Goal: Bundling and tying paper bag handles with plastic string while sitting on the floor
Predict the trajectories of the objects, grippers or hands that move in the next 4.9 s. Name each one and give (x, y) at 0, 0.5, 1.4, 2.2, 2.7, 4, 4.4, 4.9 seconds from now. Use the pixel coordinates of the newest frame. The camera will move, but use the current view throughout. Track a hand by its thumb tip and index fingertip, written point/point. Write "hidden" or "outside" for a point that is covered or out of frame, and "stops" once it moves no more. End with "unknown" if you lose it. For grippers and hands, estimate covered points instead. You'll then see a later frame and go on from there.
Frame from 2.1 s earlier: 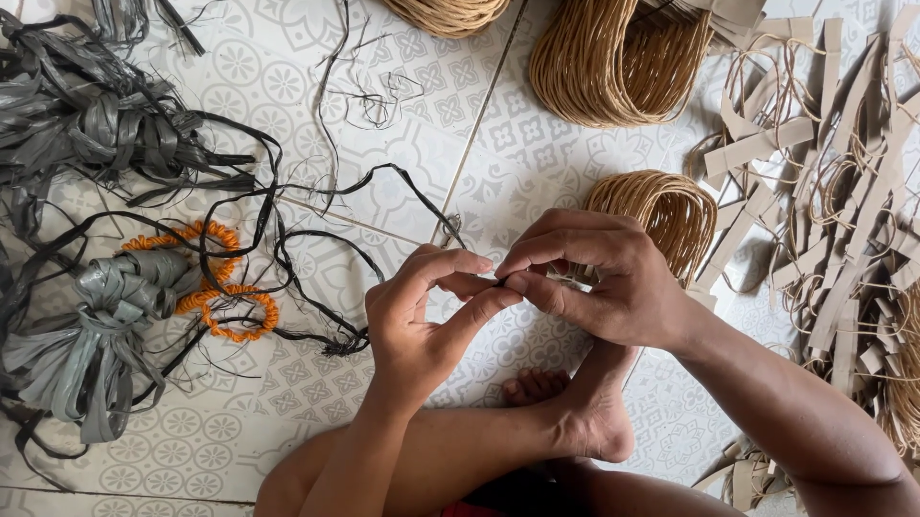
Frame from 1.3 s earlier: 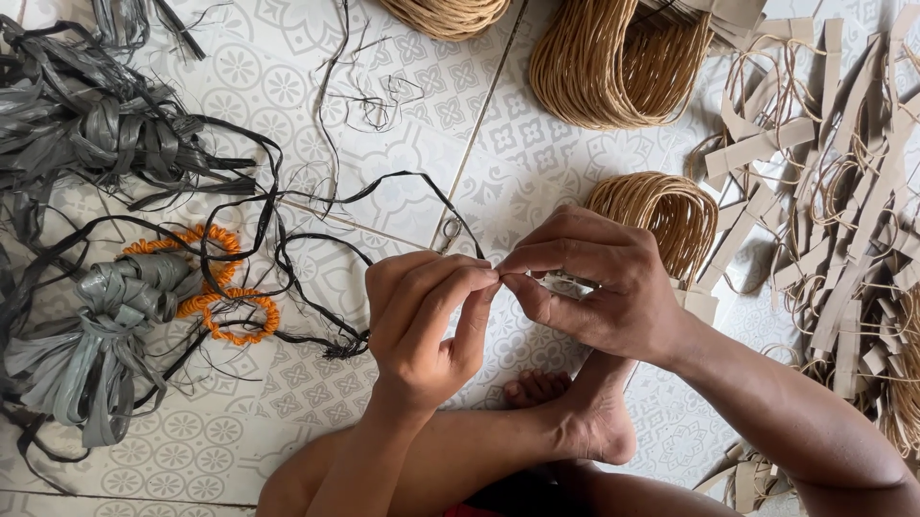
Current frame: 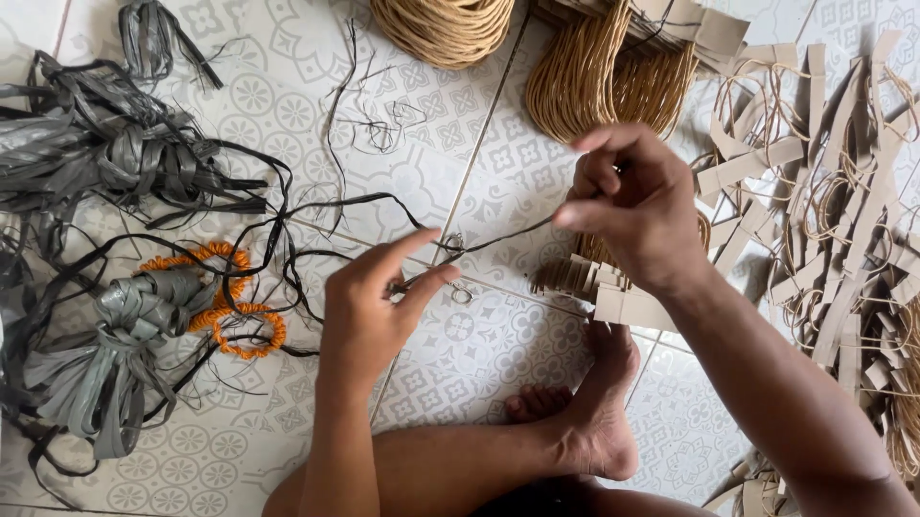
short piece of black plastic string: (503, 238) (467, 215) (447, 241) (522, 156) (543, 228) (310, 209) (337, 224) (254, 246)
long black plastic string: (377, 198) (371, 288) (359, 313) (374, 288) (466, 257) (411, 247) (434, 261) (440, 299)
small metal scissors: (453, 269) (453, 269) (453, 269) (453, 269) (453, 269) (434, 252) (384, 255) (366, 265)
left hand: (454, 275)/(436, 233) (382, 236)/(370, 256) (229, 263)/(231, 273) (197, 359)/(206, 374) (455, 301)/(400, 211) (341, 251)/(281, 193) (386, 272)/(285, 195) (312, 262)/(67, 200)
right hand: (563, 216)/(582, 149) (533, 212)/(536, 232) (534, 214)/(532, 208) (644, 88)/(634, 108) (552, 229)/(544, 211) (436, 291)/(420, 268) (387, 270)/(389, 238) (383, 282)/(378, 271)

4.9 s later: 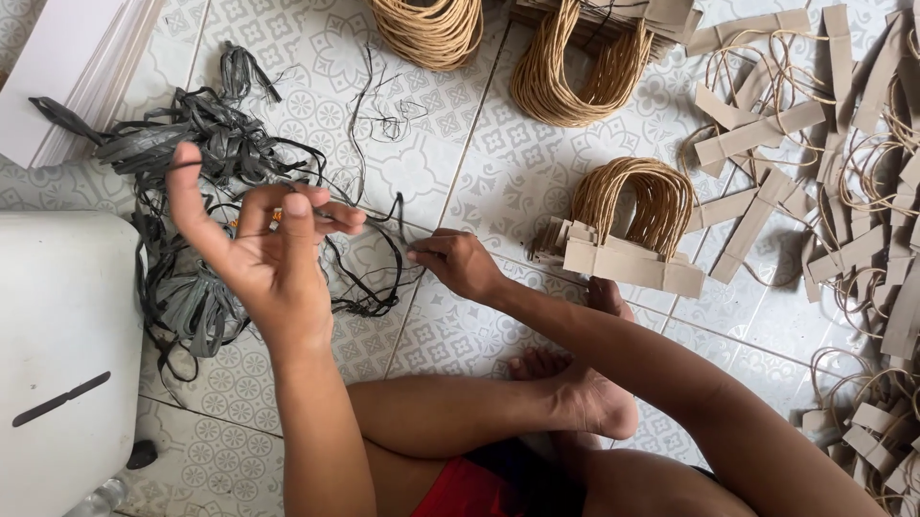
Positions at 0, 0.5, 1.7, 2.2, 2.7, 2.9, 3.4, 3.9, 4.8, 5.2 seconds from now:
short piece of black plastic string: (266, 182) (301, 145) (319, 145) (347, 176) (389, 184) (395, 168) (387, 173) (403, 178) (392, 170) (396, 169)
long black plastic string: (391, 230) (400, 210) (407, 220) (416, 202) (425, 198) (424, 197) (428, 197) (438, 201) stops
small metal scissors: (402, 244) (440, 244) (436, 239) (433, 233) (434, 218) (432, 221) (434, 221) stops
left hand: (298, 195)/(185, 154) (338, 179)/(248, 126) (362, 189)/(277, 135) (383, 221)/(322, 160) (410, 189)/(416, 180) (399, 176)/(418, 166) (411, 174)/(419, 165) (424, 184)/(428, 184) (417, 171)/(419, 179) (428, 171)/(425, 181)
right hand: (414, 257)/(413, 251) (482, 274)/(462, 250) (428, 268)/(442, 225) (427, 239)/(440, 208) (429, 224)/(441, 191) (428, 226)/(437, 198) (422, 234)/(436, 197) (430, 226)/(441, 194) (428, 229)/(436, 199) (432, 239)/(442, 210)

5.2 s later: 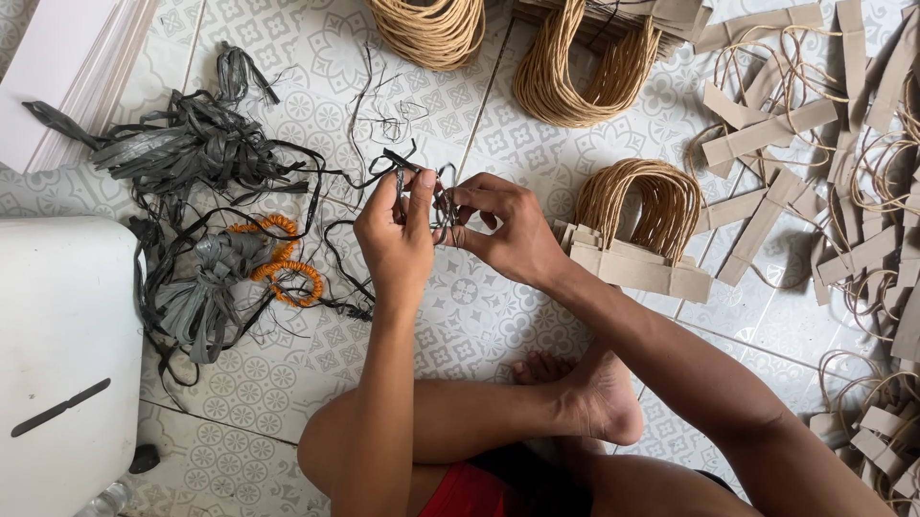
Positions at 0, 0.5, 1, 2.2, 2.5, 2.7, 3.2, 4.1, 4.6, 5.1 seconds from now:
short piece of black plastic string: (400, 168) (406, 169) (401, 171) (360, 172) (320, 169) (313, 155) (528, 235) (698, 337) (676, 294) (667, 295)
long black plastic string: (441, 198) (447, 202) (451, 201) (399, 206) (391, 180) (436, 174) stops
small metal scissors: (446, 221) (451, 226) (450, 227) (463, 208) (454, 194) (445, 191) (486, 215) stops
left hand: (432, 169)/(429, 180) (433, 173)/(425, 184) (426, 172)/(420, 187) (378, 162)/(378, 169) (349, 160)/(344, 162) (325, 159)/(346, 153) (499, 223)/(492, 260) (521, 299)/(511, 301) (522, 274)/(517, 273) (511, 282)/(508, 275)
right hand: (437, 238)/(446, 209) (445, 243)/(446, 216) (441, 243)/(448, 212) (478, 235)/(465, 200) (482, 220)/(468, 210) (480, 222)/(473, 219) (483, 263)/(478, 250) (689, 342)/(681, 338) (678, 312)/(682, 306) (683, 315)/(688, 311)

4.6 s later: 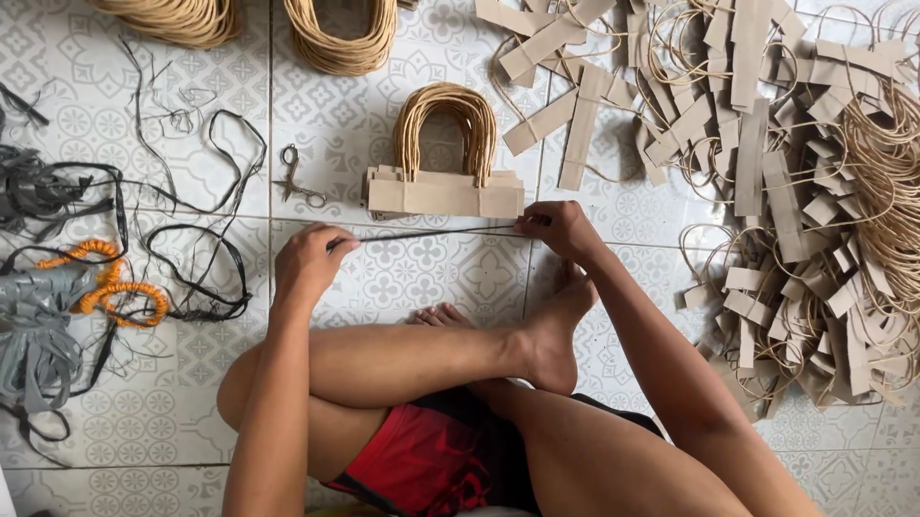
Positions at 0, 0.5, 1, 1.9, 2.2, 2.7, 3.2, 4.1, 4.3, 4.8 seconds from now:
bundle of paper bag handles: (444, 162) (444, 162) (444, 162) (449, 186) (451, 188) (451, 183) (487, 244) stops
short piece of black plastic string: (434, 233) (426, 236) (401, 235) (401, 235) (401, 235) (401, 235) (401, 235) (395, 252) (393, 250) (404, 251)
left hand: (353, 244)/(350, 244) (351, 254)/(347, 249) (362, 265)/(354, 238) (453, 216)/(437, 227) (457, 215)/(444, 227) (452, 213)/(447, 208) (478, 248)/(454, 229) (485, 258)/(457, 243) (487, 258)/(459, 247) (485, 262)/(465, 255)
right hand: (518, 231)/(523, 223) (521, 233)/(525, 228) (522, 242)/(530, 223) (439, 146)/(423, 105) (448, 135)/(444, 123) (464, 132)/(462, 119) (524, 231)/(530, 163) (514, 253)/(512, 257) (509, 255)/(510, 260) (499, 266)/(498, 255)

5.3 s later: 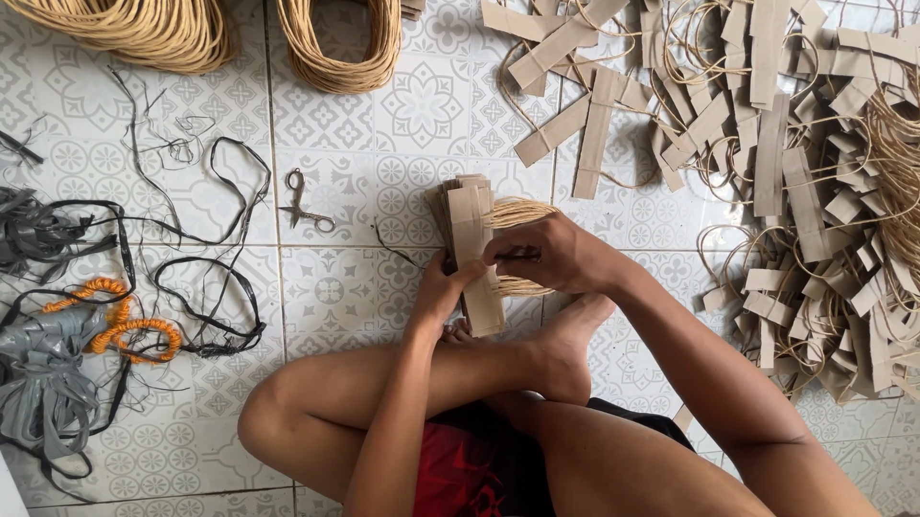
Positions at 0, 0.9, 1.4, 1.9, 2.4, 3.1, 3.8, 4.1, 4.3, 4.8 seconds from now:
short piece of black plastic string: (410, 258) (427, 247) (435, 256) (440, 257) (487, 249) (464, 260) (477, 275) (485, 281) (490, 278) (475, 260)
left hand: (491, 261)/(467, 253) (484, 276)/(451, 243) (460, 270)/(421, 241) (423, 258)/(351, 246) (468, 248)/(437, 223) (485, 290)/(452, 215) (502, 298)/(457, 249) (486, 305)/(458, 242) (492, 306)/(464, 243) (451, 243)/(458, 261)
right hand: (501, 267)/(485, 257) (458, 277)/(452, 273) (445, 266)/(441, 261) (448, 251)/(444, 245) (457, 255)/(457, 260) (461, 260)/(458, 254) (467, 264)/(463, 262) (475, 270)/(468, 267) (478, 271)/(470, 270) (480, 271)/(477, 274)

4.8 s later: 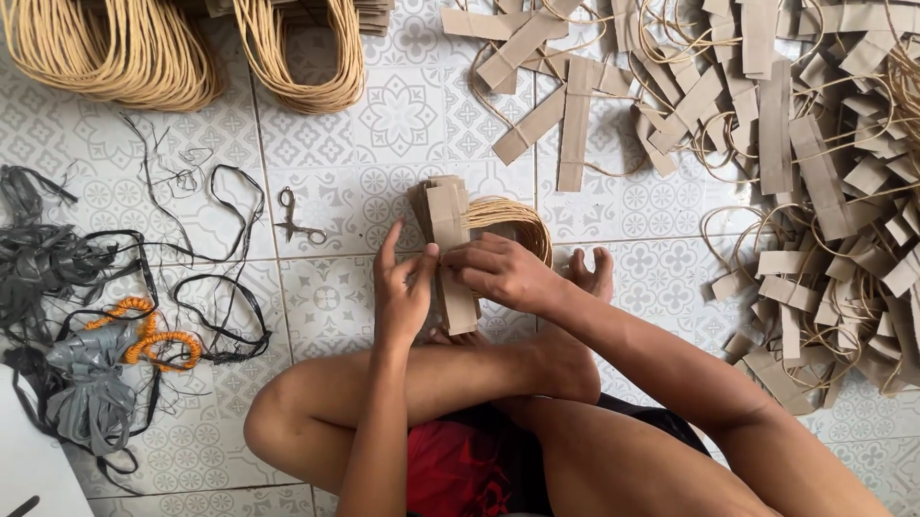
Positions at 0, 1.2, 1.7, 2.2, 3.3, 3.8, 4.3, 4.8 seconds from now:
short piece of black plastic string: (440, 266) (459, 260) (463, 257) (456, 261) (455, 249) (449, 239) (452, 248) (452, 252)
left hand: (433, 246)/(445, 262) (447, 272)/(450, 260) (429, 260)/(441, 259) (414, 260)/(417, 260) (421, 269)/(442, 245) (432, 256)/(438, 230) (444, 248)/(443, 237) (439, 246)/(435, 242)
right hand: (454, 275)/(454, 277) (481, 250)/(480, 254) (480, 253)/(481, 254) (495, 255)/(497, 257) (479, 257)/(469, 240) (463, 258)/(459, 233) (459, 255)/(461, 250) (463, 254)/(468, 253)

